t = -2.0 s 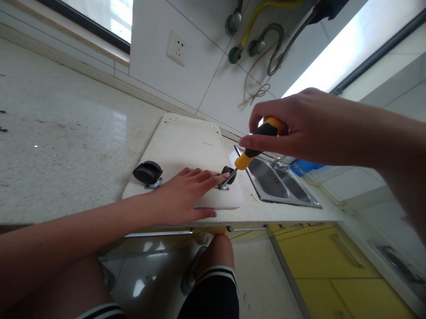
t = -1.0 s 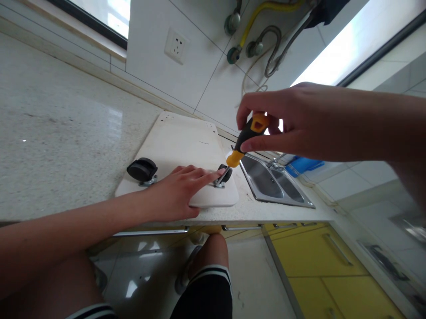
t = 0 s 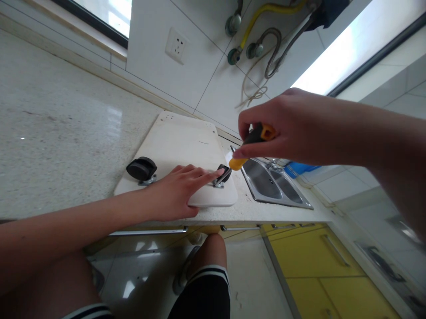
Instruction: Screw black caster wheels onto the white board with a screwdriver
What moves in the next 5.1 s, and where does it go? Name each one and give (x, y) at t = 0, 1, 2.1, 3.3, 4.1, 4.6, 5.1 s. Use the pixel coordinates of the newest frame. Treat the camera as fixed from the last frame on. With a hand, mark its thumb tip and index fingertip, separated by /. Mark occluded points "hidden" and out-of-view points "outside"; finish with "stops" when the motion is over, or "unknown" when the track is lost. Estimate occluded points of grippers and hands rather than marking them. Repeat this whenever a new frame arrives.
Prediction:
yellow and black screwdriver: (244, 153) (251, 155) (240, 150) (245, 153) (296, 193) (246, 246) (213, 280)
left hand: (194, 206)/(223, 172) (194, 205)/(223, 172) (193, 204)/(222, 176) (193, 205)/(223, 173) (194, 205)/(222, 173) (207, 209)/(221, 177) outside
right hand: (232, 154)/(248, 145) (245, 147)/(254, 137) (239, 154)/(252, 131) (237, 155)/(249, 135) (337, 155)/(340, 187) unknown

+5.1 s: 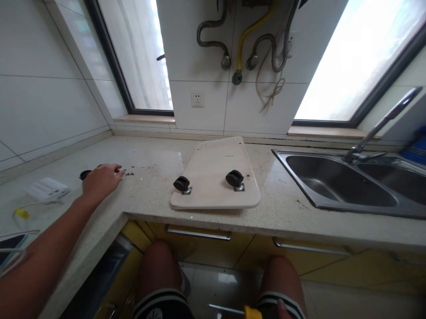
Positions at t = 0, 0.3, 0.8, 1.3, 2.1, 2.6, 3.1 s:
yellow and black screwdriver: (255, 288) (250, 310) (254, 310) (251, 288) (262, 280) (268, 275) (326, 165)
small dark screw: hidden hidden (148, 171) (212, 234) (209, 239) (229, 229) (249, 143)
left hand: (133, 167)/(127, 171) (131, 176)/(124, 183) (150, 168)/(145, 171) (210, 236)/(212, 233) (206, 237)/(213, 242) (216, 228)/(224, 203) (241, 206)/(243, 173)

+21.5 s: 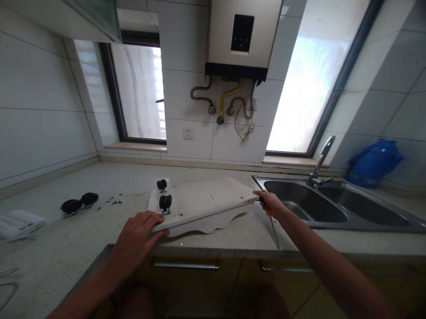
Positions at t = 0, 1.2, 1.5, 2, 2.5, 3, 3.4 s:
yellow and black screwdriver: (269, 213) (192, 263) (187, 276) (195, 178) (205, 165) (205, 169) (203, 171)
left hand: (164, 225)/(163, 221) (120, 203)/(122, 203) (120, 202)/(121, 202) (122, 202)/(124, 205) (120, 201)/(122, 203) (121, 196)/(122, 196) (163, 192)/(162, 192)
right hand: (256, 190)/(256, 194) (194, 220)/(194, 242) (186, 227)/(183, 245) (211, 148)/(206, 167) (217, 143)/(215, 155) (210, 146)/(214, 162) (215, 143)/(214, 166)

